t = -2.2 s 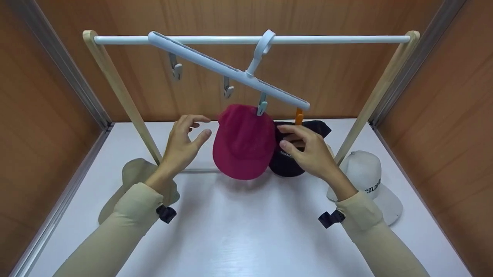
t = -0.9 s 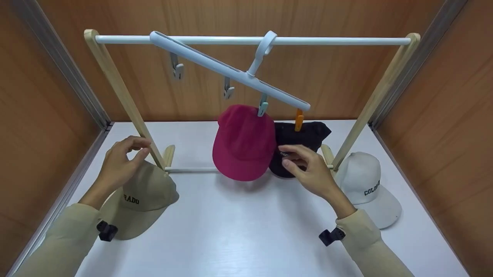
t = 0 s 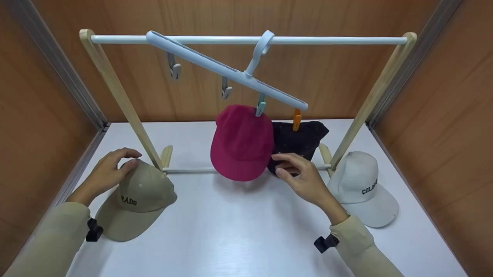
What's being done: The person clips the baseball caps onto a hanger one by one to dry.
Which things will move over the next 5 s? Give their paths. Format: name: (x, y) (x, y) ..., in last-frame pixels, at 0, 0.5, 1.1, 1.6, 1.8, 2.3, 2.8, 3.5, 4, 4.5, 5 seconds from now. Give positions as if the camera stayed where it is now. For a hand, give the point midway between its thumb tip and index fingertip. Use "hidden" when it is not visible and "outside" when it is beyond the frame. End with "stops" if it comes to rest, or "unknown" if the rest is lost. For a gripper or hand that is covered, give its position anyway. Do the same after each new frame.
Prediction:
khaki baseball cap: (139, 199) (139, 200) (140, 204) (144, 206) (147, 207) (155, 204) (164, 200) (175, 195) (187, 194) (197, 195) (202, 195)
left hand: (135, 159) (138, 162) (135, 165) (136, 169) (138, 168) (148, 165) (156, 164) (167, 164) (178, 164) (188, 165) (197, 165)
right hand: (270, 165) (269, 167) (264, 169) (263, 171) (262, 171) (259, 171) (255, 171) (248, 169) (240, 167) (222, 166) (214, 167)

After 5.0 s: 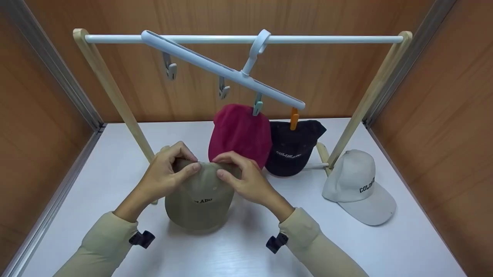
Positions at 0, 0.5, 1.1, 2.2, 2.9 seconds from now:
khaki baseball cap: (200, 195) (201, 192) (208, 189) (211, 165) (212, 155)
left hand: (194, 165) (194, 164) (193, 162) (198, 131) (199, 117)
right hand: (211, 167) (212, 166) (213, 162) (219, 134) (224, 120)

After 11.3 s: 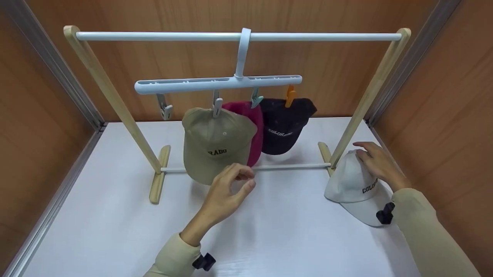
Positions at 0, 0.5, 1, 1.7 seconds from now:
white baseball cap: (357, 187) (361, 202) (348, 220) (277, 213)
right hand: (353, 147) (361, 164) (347, 178) (285, 176)

